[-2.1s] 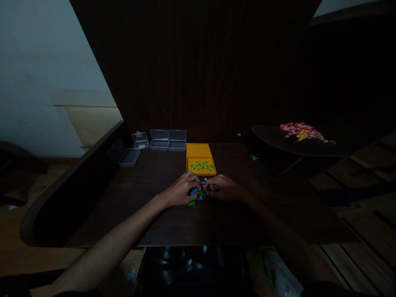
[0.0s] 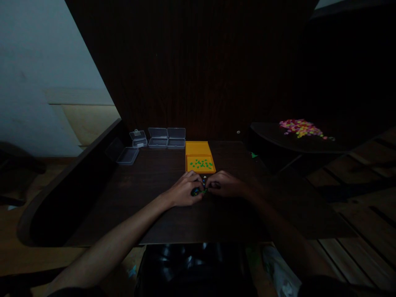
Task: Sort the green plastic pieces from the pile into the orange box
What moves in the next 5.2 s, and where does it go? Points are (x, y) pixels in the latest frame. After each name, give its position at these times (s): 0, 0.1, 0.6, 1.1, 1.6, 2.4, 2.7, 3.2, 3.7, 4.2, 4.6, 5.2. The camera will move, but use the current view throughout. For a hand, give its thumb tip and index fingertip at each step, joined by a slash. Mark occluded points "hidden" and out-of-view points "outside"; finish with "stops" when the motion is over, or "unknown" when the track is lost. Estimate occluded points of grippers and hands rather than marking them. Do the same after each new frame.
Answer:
small green plastic piece: hidden hidden hidden hidden hidden (205, 189) (206, 188) (208, 178) (209, 161) (209, 161) (210, 162) hidden
right hand: (210, 191)/(207, 191) (212, 191)/(208, 189) (212, 192)/(208, 191) (211, 193)/(205, 191) (212, 192)/(206, 190) (208, 192)/(205, 191) (209, 191)/(206, 190) (209, 180)/(208, 180) (211, 162)/(209, 162) (211, 162)/(209, 162) (212, 164)/(210, 163) (215, 168)/(210, 166)

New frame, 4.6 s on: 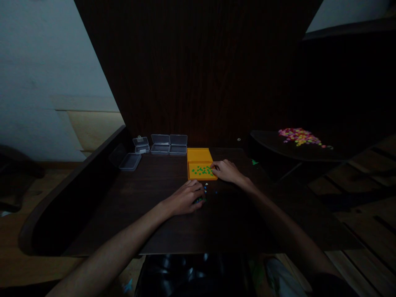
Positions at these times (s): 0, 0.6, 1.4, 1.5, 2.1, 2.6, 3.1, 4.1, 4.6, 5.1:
left hand: (205, 203)/(205, 200) (203, 201)/(204, 200) (202, 204)/(203, 199) (201, 203)/(203, 200) (198, 204)/(201, 200) (201, 201)/(202, 201) (203, 198)/(203, 200) (201, 189)/(201, 192) stops
right hand: (214, 170)/(211, 169) (217, 174)/(212, 173) (207, 202)/(205, 198) (207, 202)/(205, 198) (207, 202)/(205, 201) (210, 203)/(207, 200) (211, 203)/(207, 200) (209, 201)/(207, 199) (210, 201)/(207, 199) (211, 204)/(208, 200)

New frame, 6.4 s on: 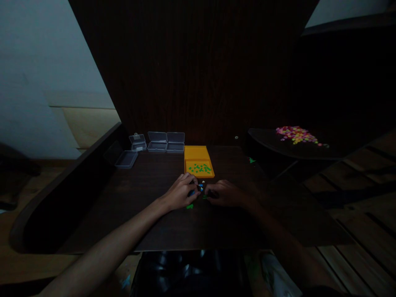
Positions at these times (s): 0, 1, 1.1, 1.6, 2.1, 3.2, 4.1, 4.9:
small green plastic piece: hidden (203, 195) (203, 195) (204, 190) (204, 171) hidden hidden hidden
small green plastic piece: hidden hidden hidden hidden hidden (204, 193) (203, 171) (194, 170)
left hand: (200, 193)/(198, 194) (199, 200)/(199, 198) (199, 200)/(199, 198) (199, 200)/(198, 199) (197, 200)/(198, 200) (197, 190)/(198, 191) (187, 171)/(187, 173) (191, 173)/(192, 173)
right hand: (209, 200)/(206, 196) (205, 200)/(202, 196) (205, 200)/(202, 197) (206, 192)/(203, 190) (206, 172)/(204, 171) (207, 199)/(204, 195) (205, 173)/(202, 173) (196, 174)/(192, 171)

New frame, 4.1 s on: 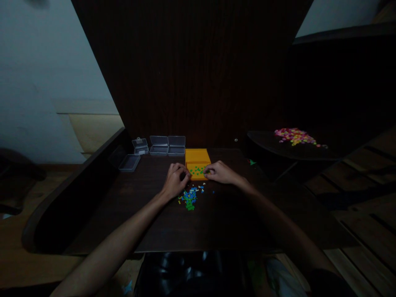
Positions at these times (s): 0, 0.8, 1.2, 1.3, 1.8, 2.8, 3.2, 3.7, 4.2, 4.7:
small green plastic piece: (204, 173) (195, 173) (194, 173) (194, 173) (196, 172) hidden hidden hidden hidden hidden
left hand: (188, 174)/(189, 176) (192, 175)/(194, 175) (192, 176)/(194, 175) (192, 176)/(194, 175) (189, 174)/(192, 172) (188, 177)/(192, 173) (188, 178)/(192, 174) (189, 179)/(193, 175) (189, 187)/(193, 190) (181, 185)/(191, 184)
right hand: (206, 176)/(203, 175) (197, 176)/(194, 173) (194, 176)/(192, 174) (194, 176)/(192, 175) (198, 174)/(197, 174) (203, 171)/(198, 170) (203, 173)/(197, 174) (209, 171)/(204, 170) (203, 197)/(197, 195) (205, 189)/(198, 185)

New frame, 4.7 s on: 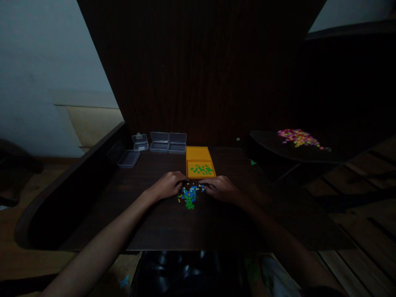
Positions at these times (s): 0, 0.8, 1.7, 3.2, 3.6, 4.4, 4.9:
small green plastic piece: hidden hidden hidden hidden (203, 192) (200, 184) (200, 183)
left hand: (181, 183)/(191, 183) (182, 182)/(193, 178) (184, 181)/(192, 181) (185, 183)/(193, 182) (185, 183)/(193, 182) (198, 190)/(200, 185) (197, 188)/(200, 186)
right hand: (205, 188)/(198, 183) (210, 183)/(204, 181) (201, 193)/(197, 192) (206, 195)/(202, 193) (205, 194)/(205, 195) (200, 186)/(201, 187) (200, 184)/(200, 185)

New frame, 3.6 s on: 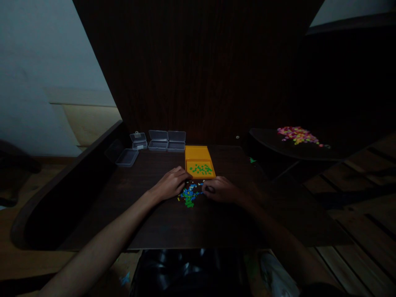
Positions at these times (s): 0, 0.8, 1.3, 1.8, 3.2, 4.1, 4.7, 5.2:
small green plastic piece: (202, 191) (199, 183) (199, 182) (198, 182) (211, 166) hidden hidden hidden
left hand: (184, 182)/(192, 181) (197, 188)/(199, 183) (196, 186)/(200, 185) (195, 184)/(198, 182) (187, 182)/(193, 181) stops
right hand: (205, 193)/(204, 193) (200, 184)/(200, 186) (199, 183)/(199, 184) (199, 184)/(199, 183) (212, 166)/(211, 167) (209, 179)/(205, 178) (199, 196)/(194, 193) (199, 193)/(198, 193)

